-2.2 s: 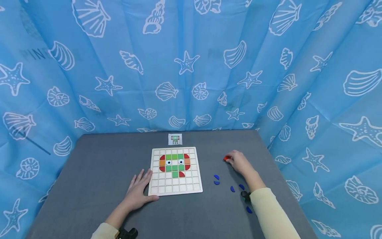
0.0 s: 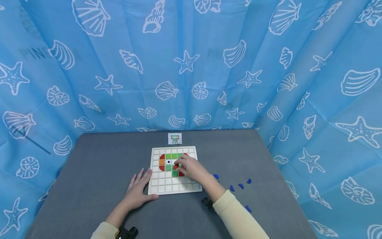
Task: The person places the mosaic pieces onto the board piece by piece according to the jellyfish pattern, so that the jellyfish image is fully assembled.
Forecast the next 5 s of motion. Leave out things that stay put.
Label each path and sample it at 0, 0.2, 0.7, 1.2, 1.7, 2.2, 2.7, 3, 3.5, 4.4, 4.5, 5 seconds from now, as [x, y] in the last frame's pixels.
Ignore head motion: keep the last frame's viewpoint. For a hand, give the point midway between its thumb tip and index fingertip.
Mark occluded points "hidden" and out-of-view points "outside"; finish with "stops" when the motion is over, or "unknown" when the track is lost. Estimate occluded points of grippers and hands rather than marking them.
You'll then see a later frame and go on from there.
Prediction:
red quarter-circle mosaic piece: [175, 167] [171, 170] [169, 173] stops
blue half-circle mosaic piece: [216, 176] [216, 176] [216, 176] [216, 176] [216, 176] [216, 176] [216, 176] [216, 175] [215, 170] [196, 173] [193, 174] [184, 177]
right hand: [179, 168] [175, 171] [172, 175] [173, 174] [192, 167] [213, 166] [219, 176] [219, 178] [217, 170] [198, 173] [195, 175] [186, 179]

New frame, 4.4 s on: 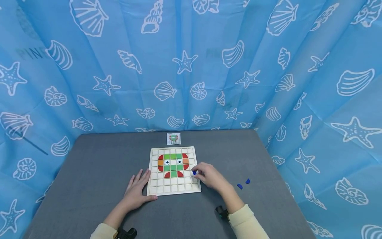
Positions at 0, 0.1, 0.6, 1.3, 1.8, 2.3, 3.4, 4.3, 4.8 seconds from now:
blue half-circle mosaic piece: [195, 173] [192, 174] [183, 178] [181, 180] stops
blue half-circle mosaic piece: [215, 182] [215, 182] [215, 182] [215, 182] [215, 182] [215, 182] [217, 182] [200, 178] [184, 184]
right hand: [196, 173] [194, 175] [185, 179] [183, 181] [195, 178] [211, 183] [220, 183] [202, 180] [186, 186]

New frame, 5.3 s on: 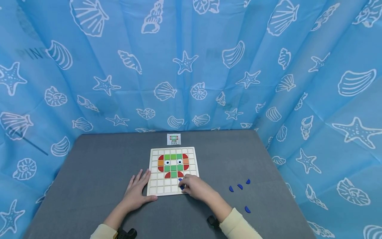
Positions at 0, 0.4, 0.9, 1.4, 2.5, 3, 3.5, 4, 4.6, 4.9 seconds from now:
blue half-circle mosaic piece: [248, 181] [248, 181] [248, 181] [248, 181] [248, 181] [248, 180] [246, 180] [246, 178] [244, 178] [243, 175]
right hand: [184, 189] [184, 189] [184, 189] [195, 182] [249, 180] [250, 180] [252, 180] [249, 178] [248, 180] [246, 176]

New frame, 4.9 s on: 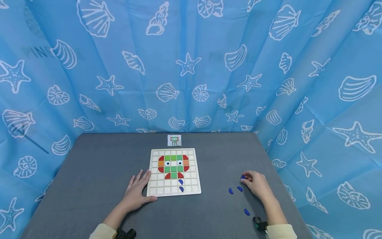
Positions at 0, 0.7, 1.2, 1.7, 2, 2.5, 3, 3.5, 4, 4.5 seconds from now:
blue half-circle mosaic piece: [243, 177] [219, 172] [196, 175] [178, 179] [174, 181] stops
right hand: [246, 178] [221, 172] [197, 176] [178, 181] [175, 183] [175, 183] [185, 177] [211, 177] [236, 193] [250, 214]

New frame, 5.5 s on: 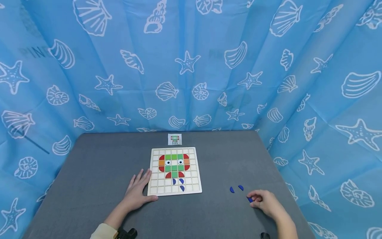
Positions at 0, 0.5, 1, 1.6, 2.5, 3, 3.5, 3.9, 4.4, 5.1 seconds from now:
blue half-circle mosaic piece: [250, 199] [245, 189] [229, 173] [204, 169] [176, 185] [175, 188] stops
right hand: [252, 202] [248, 189] [231, 175] [205, 171] [177, 188] [177, 190] [180, 185] [197, 182] [223, 180] [246, 190]

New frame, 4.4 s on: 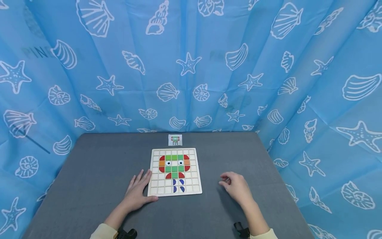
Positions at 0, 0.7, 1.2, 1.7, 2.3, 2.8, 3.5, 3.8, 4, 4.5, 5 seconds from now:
blue half-circle mosaic piece: [241, 188] [241, 188] [241, 190] [244, 190] [242, 186] [224, 177] [198, 175] [184, 177] [178, 178] [169, 181] [168, 181]
right hand: [223, 181] [246, 191] [243, 192] [246, 193] [243, 188] [226, 177] [200, 175] [186, 177] [180, 178] [170, 183] [171, 181]

